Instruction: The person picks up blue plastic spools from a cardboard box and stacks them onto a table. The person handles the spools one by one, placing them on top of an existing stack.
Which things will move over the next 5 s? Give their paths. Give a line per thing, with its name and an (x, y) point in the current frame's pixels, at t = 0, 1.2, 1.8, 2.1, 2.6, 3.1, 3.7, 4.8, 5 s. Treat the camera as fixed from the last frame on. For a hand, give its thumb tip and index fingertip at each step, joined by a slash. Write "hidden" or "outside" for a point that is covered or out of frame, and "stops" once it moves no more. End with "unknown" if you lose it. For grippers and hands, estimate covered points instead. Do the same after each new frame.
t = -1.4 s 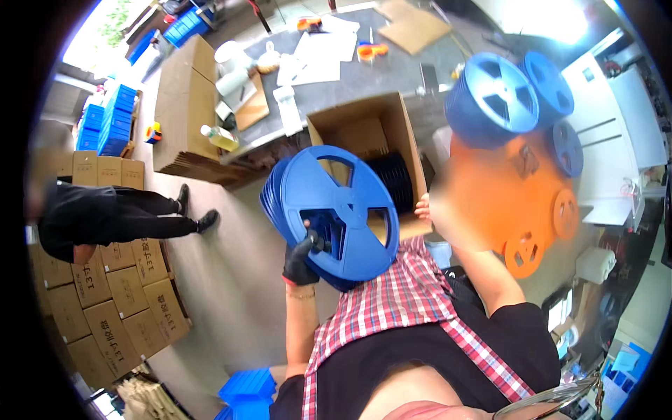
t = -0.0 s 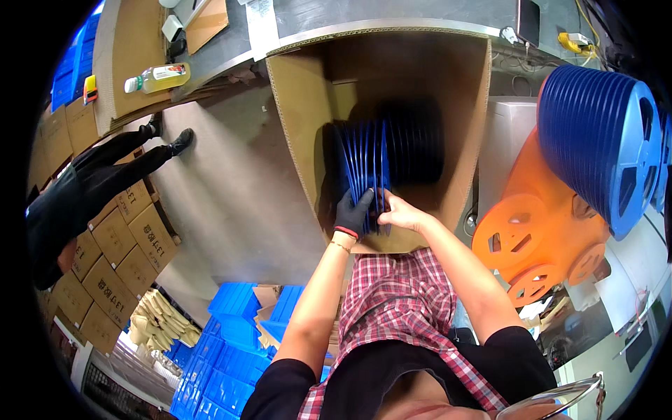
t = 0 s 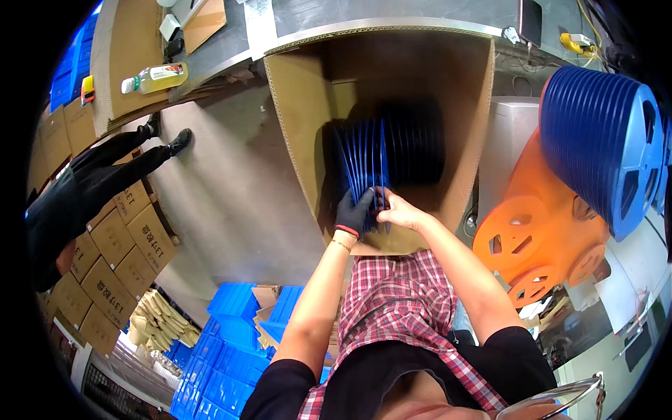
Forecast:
bunch of blue spools: (362, 168) (383, 149) (384, 141) (384, 141) (384, 141) hidden hidden hidden hidden
bunch of blue spools: hidden hidden (415, 6) (642, 159) (665, 241) (523, 292) (422, 282) (487, 314) (461, 322)
blue plastic spool: hidden hidden hidden hidden hidden hidden hidden (646, 199) (634, 174)
left hand: (368, 190)/(369, 188) (394, 223)/(388, 213) (367, 259)/(365, 254) (351, 256)/(348, 250) (373, 246)/(381, 230) (292, 394)/(356, 346) (272, 367)/(307, 325) (324, 400)/(366, 380) (290, 405)/(333, 397)
right hand: (379, 219)/(374, 187) (378, 182)/(386, 175) (626, 202)/(644, 200) (608, 188)/(620, 184) (634, 331)/(633, 314) (617, 232)/(625, 220) (565, 192)/(591, 178) (592, 221)/(604, 209) (579, 183)/(603, 176)

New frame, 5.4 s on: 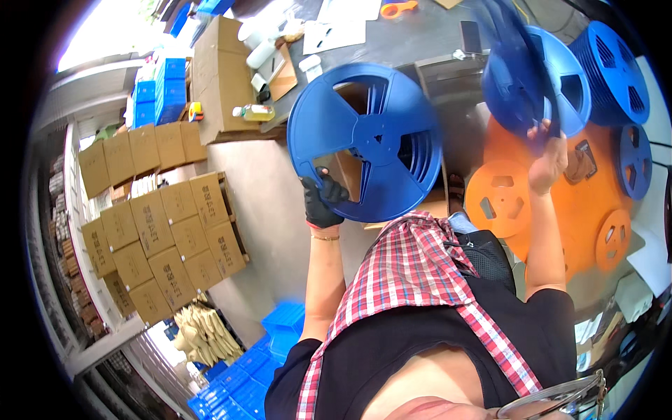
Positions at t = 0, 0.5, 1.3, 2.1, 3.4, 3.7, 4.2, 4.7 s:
bunch of blue spools: (366, 142) (387, 150) (352, 194) (372, 177) (375, 172) (376, 182) (359, 178) (380, 174)
blue plastic spool: (520, 68) (405, 127) (357, 187) hidden hidden hidden hidden hidden
blue plastic spool: hidden (544, 80) (444, 96) (385, 170) hidden hidden hidden hidden
blue plastic spool: hidden hidden (540, 83) (545, 84) (387, 163) hidden hidden hidden
blue plastic spool: hidden hidden hidden hidden (543, 85) (515, 81) (417, 143) (388, 169)
left hand: (300, 179)/(325, 170) (327, 165)/(354, 155) (319, 196)/(330, 184) (331, 191)/(344, 182) (324, 196)/(333, 185) (328, 193)/(335, 179) (342, 190)/(356, 176) (342, 196)/(348, 183)
right hand: (553, 133)/(544, 119) (495, 137)/(488, 134) (529, 134)/(503, 129) (509, 114)/(520, 104) (504, 119)/(521, 107) (493, 128)/(503, 117) (502, 152)/(478, 151) (503, 119)/(514, 107)

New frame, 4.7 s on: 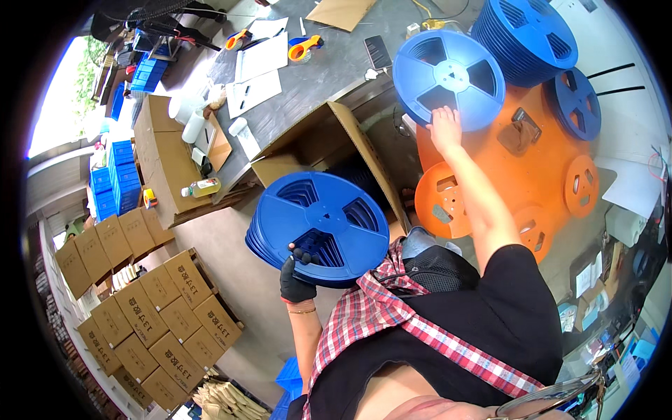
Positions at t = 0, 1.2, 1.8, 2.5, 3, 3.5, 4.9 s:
bunch of blue spools: (318, 228) (315, 234) (312, 249) (310, 264) (315, 259) (336, 236) (377, 188)
blue plastic spool: (449, 79) (341, 223) hidden hidden hidden hidden hidden
small bunch of blue spools: hidden hidden (343, 221) (333, 213) (315, 204) stops
left hand: (289, 261)/(292, 246) (334, 258)/(332, 249) (326, 267)/(327, 262) (338, 301)/(335, 298) (339, 300)/(335, 296) (354, 280)/(347, 263) (395, 195)/(391, 185)
right hand: (426, 125)/(433, 110) (346, 280)/(347, 252) (354, 246)/(363, 236) (350, 197)/(347, 207) (342, 228)/(350, 222) (360, 293)/(361, 271) (385, 224)/(395, 222)

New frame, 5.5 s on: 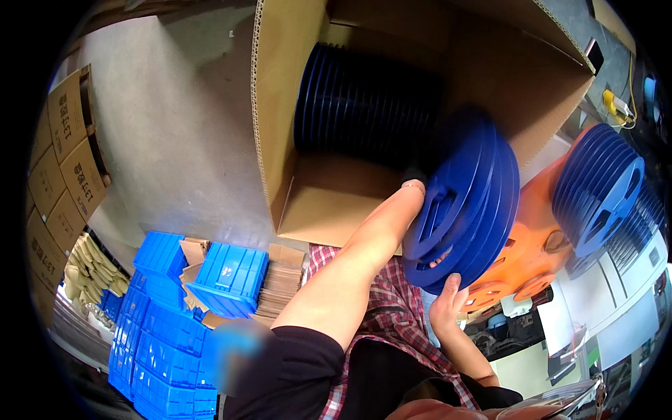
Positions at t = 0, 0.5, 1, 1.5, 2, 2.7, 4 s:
bunch of blue spools: (464, 205) (463, 225) (498, 244) (496, 230) (453, 161) (341, 99) (466, 159)
left hand: (428, 158)/(434, 142) (423, 172)/(430, 155) (434, 147)/(436, 139) (355, 167)/(352, 150) (347, 134)/(319, 115) (359, 165)/(343, 149) (327, 103)/(315, 89)
right hand: (459, 278)/(446, 258) (476, 293)/(456, 280) (497, 369)/(478, 335) (501, 341)/(478, 306) (488, 287)/(439, 242) (329, 151)/(323, 136) (478, 269)/(455, 228)

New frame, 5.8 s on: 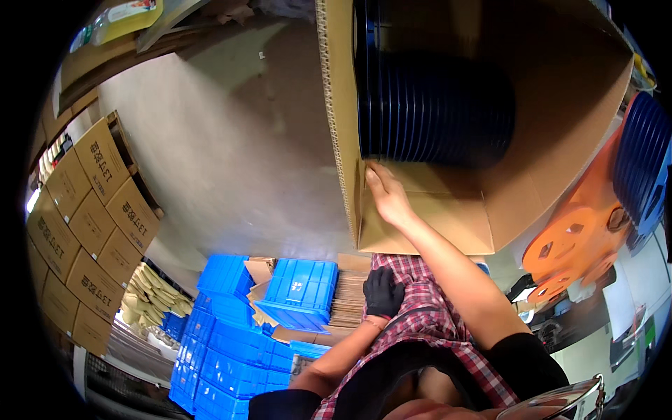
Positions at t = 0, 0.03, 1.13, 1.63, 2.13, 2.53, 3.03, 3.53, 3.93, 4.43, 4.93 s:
left hand: (403, 285)/(389, 268) (406, 282)/(386, 265) (390, 263)/(381, 260) (388, 263)/(378, 259) (385, 263)/(374, 257) (385, 262)/(374, 257) (386, 260)/(374, 253) (387, 260)/(372, 250) (382, 263)/(368, 251) (388, 261)/(370, 249) (393, 259)/(375, 250)
right hand: (371, 173)/(371, 160) (366, 168)/(367, 156) (358, 156)/(366, 147) (370, 158)/(382, 149) (377, 158)/(393, 148) (386, 159)/(401, 147) (394, 159)/(412, 147) (403, 160)/(422, 148) (410, 162)/(430, 152) (419, 162)/(437, 150) (428, 162)/(447, 154)

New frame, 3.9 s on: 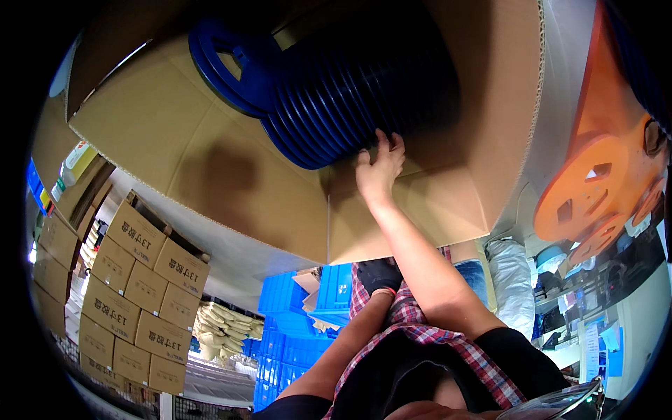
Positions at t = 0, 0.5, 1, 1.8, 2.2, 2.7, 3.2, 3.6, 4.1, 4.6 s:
blue plastic spool: hidden hidden hidden hidden hidden (437, 63) (444, 56) (447, 62) (206, 123) (224, 92)
right hand: (365, 153)/(385, 132) (374, 149)/(392, 127) (383, 146)/(405, 127) (402, 140)/(422, 121) (414, 137)/(438, 118) (437, 124)/(444, 111) (454, 100)/(456, 91) (492, 155)/(498, 129) (233, 183)/(238, 131) (261, 176)/(266, 146)

